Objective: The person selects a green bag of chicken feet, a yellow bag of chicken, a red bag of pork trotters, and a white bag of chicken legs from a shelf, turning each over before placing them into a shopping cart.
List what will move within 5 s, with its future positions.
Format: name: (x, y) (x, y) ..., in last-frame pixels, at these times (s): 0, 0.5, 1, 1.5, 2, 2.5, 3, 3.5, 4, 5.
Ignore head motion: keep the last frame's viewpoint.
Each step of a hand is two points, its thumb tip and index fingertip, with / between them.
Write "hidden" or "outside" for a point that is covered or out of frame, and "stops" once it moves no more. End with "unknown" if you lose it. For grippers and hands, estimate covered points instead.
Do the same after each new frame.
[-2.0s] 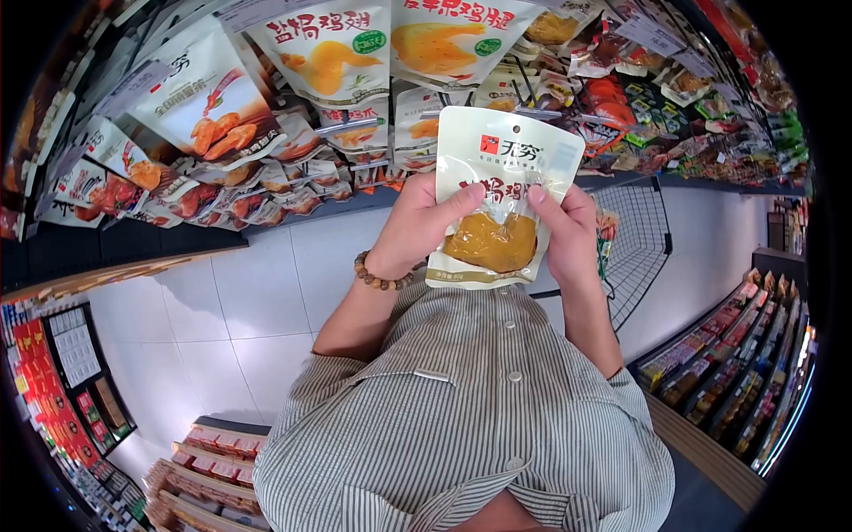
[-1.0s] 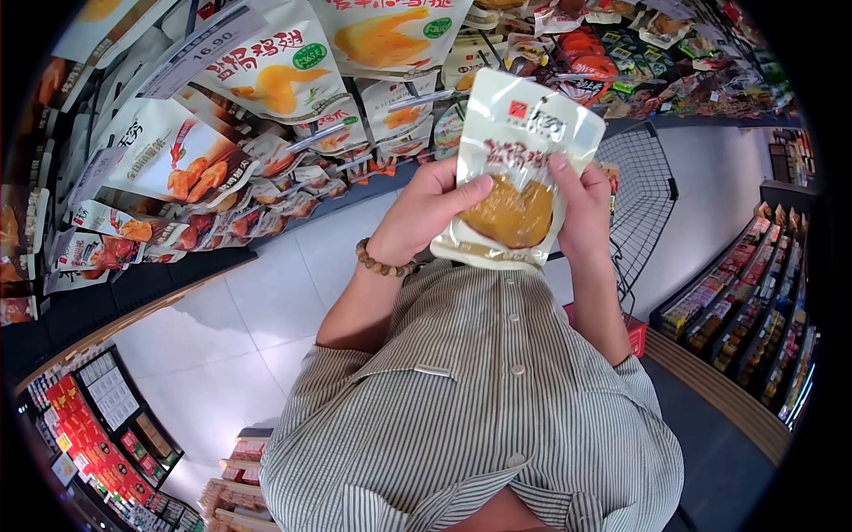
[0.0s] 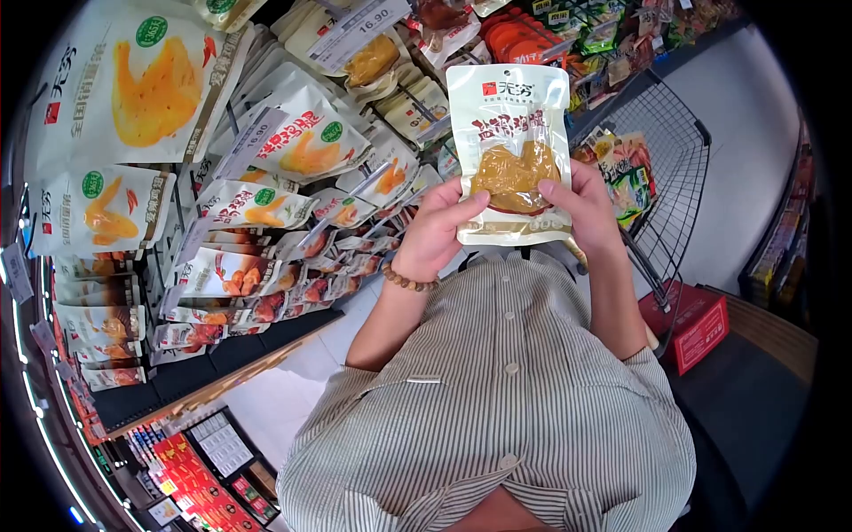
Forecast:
pale yellow bag of salt-baked chicken: (513, 156) (509, 185) (538, 177) (571, 130) (617, 125) (611, 124) (597, 174) (600, 191) (618, 184) (622, 174)
left hand: (482, 198)/(495, 181) (487, 231)/(499, 209) (519, 218)/(532, 196) (619, 177)/(616, 151) (671, 158)/(666, 140) (661, 148)/(658, 137) (622, 163)/(619, 162) (605, 186)/(599, 179) (622, 186)/(617, 180) (454, 50)/(417, 36)
right hand: (542, 185)/(530, 170) (530, 216)/(521, 204) (571, 208)/(558, 193) (651, 166)/(639, 149) (689, 156)/(678, 140) (680, 146)/(669, 133) (634, 172)/(624, 174) (625, 191)/(619, 191) (628, 194)/(623, 195) (598, 217)/(599, 208)

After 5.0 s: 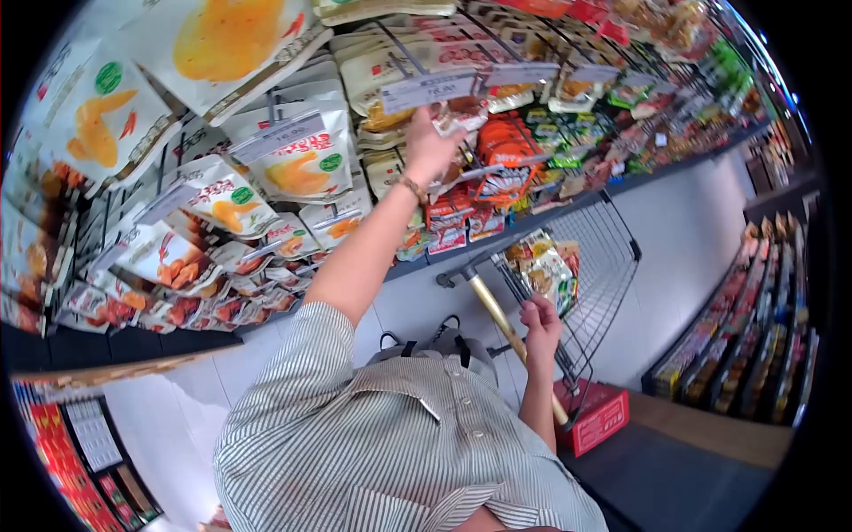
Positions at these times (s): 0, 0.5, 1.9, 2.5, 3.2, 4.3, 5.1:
red and white bag of pork trotters: (455, 117) (470, 103) (535, 227) (549, 246) (553, 263) (555, 262) (550, 239)
left hand: (461, 132)/(435, 107) (477, 119)/(463, 103) (525, 255)/(522, 238) (530, 284)/(529, 258) (545, 298)/(545, 270) (539, 265)/(546, 264) (533, 260)/(529, 239)
right hand: (530, 306)/(532, 299) (531, 288)/(531, 280) (546, 260)/(547, 244) (548, 276)/(547, 262) (580, 262)/(571, 255) (583, 254)/(576, 243) (578, 251)/(564, 241)

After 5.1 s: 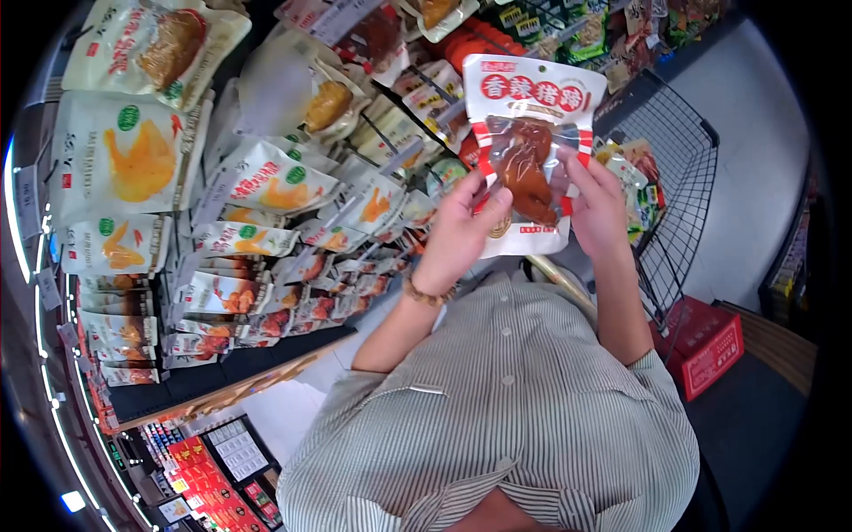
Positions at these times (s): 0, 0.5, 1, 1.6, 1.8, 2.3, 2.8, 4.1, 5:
red and white bag of pork trotters: (528, 157) (521, 137) (483, 164) (491, 165) (493, 169) (499, 168) stops
left hand: (504, 194)/(498, 168) (536, 229)/(501, 139) (451, 172)/(478, 147) (457, 169)/(487, 150) (460, 167)/(489, 147) (468, 167)/(495, 147) (468, 167)/(494, 148) (490, 199)/(501, 149) (504, 221)/(502, 150)
right hand: (573, 159)/(554, 153) (541, 200)/(534, 161) (560, 199)/(563, 140) (535, 202)/(530, 169) (536, 199)/(532, 172) (543, 195)/(538, 172) stops

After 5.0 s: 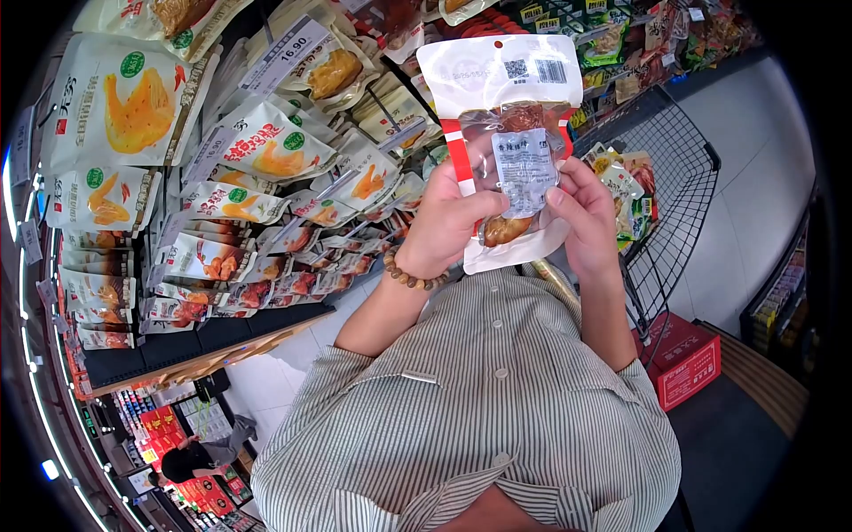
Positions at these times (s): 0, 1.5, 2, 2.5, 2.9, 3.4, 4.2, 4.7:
red and white bag of pork trotters: (509, 156) (540, 122) (567, 120) (560, 123) (505, 125) (554, 217) (598, 228) (594, 237)
left hand: (508, 206)/(514, 135) (542, 203)/(518, 130) (544, 216)/(540, 172) (534, 202)/(522, 162) (556, 187)/(549, 163) (575, 206)/(575, 216) (594, 208)/(590, 208) (592, 207)/(591, 210)
right hand: (549, 192)/(548, 165) (579, 172)/(582, 144) (602, 180)/(601, 152) (595, 179)/(595, 154) (548, 210)/(560, 183) (592, 223)/(609, 198) (612, 224)/(610, 214) (611, 221)/(608, 212)

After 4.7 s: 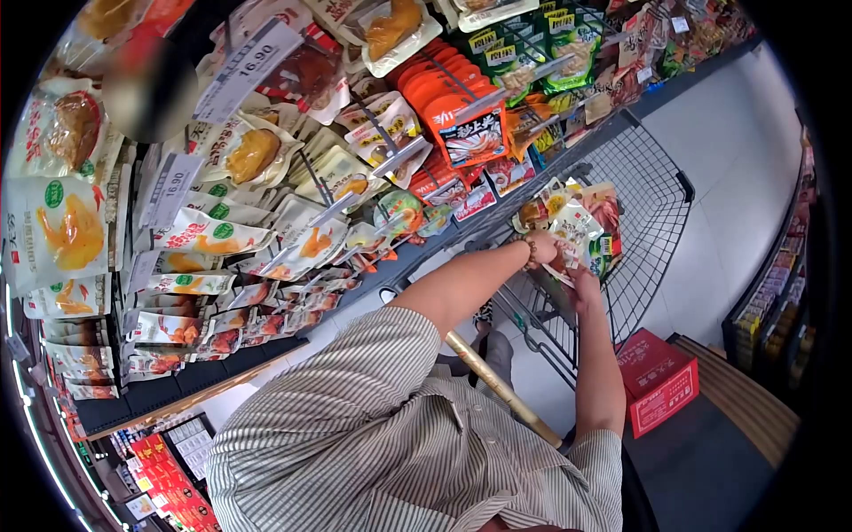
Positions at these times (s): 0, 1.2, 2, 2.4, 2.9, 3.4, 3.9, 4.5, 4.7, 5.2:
red and white bag of pork trotters: (559, 270) (573, 183) stops
wire shopping cart: (599, 239) (599, 239) (543, 292) (518, 323) (460, 361) (420, 388) (402, 403) (394, 401) (392, 404) (401, 389)
left hand: (549, 256)/(548, 258) (522, 276)/(522, 255) (449, 328)/(442, 327) (435, 348)/(432, 344) (395, 380)/(395, 374) (369, 403)/(369, 397) (348, 419)/(349, 415) (343, 414)/(343, 409) (340, 414)/(340, 410) (336, 396)/(332, 393)
right hand: (569, 271)/(567, 260) (569, 278)/(566, 278) (445, 320)/(444, 314) (424, 355)/(429, 347) (384, 385)/(391, 375) (358, 408)/(365, 403) (350, 415)/(357, 402) (341, 410)/(350, 404) (337, 411)/(345, 407) (338, 389)/(344, 386)

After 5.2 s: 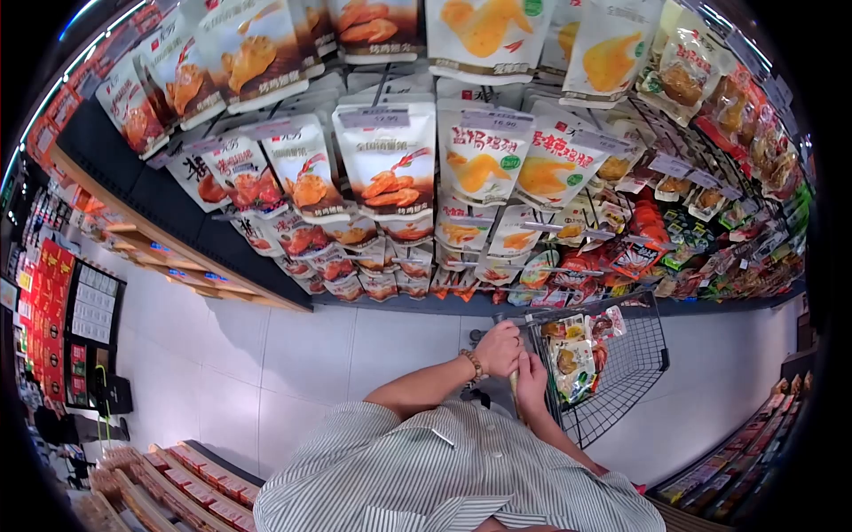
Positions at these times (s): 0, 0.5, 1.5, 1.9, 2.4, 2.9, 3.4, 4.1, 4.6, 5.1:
white bag of chicken legs: (612, 48) (612, 48) (612, 48) (612, 48) (612, 48) (612, 48) (608, 39) (609, 44) (634, 56) (643, 67)
wire shopping cart: (594, 368) (616, 352) (611, 369) (607, 371) (620, 365) (628, 365) (621, 368) stops
left hand: (520, 361)/(514, 357) (530, 343)/(524, 339) (537, 341)/(535, 337) (535, 341)/(537, 338) (533, 339)/(537, 337) (624, 170)/(621, 138) (598, 82)/(556, 38) (614, 82)/(602, 72) (626, 83)/(618, 77) (633, 86)/(628, 78)
right hand: (523, 356)/(516, 358) (525, 341)/(521, 340) (537, 339)/(538, 336) unknown

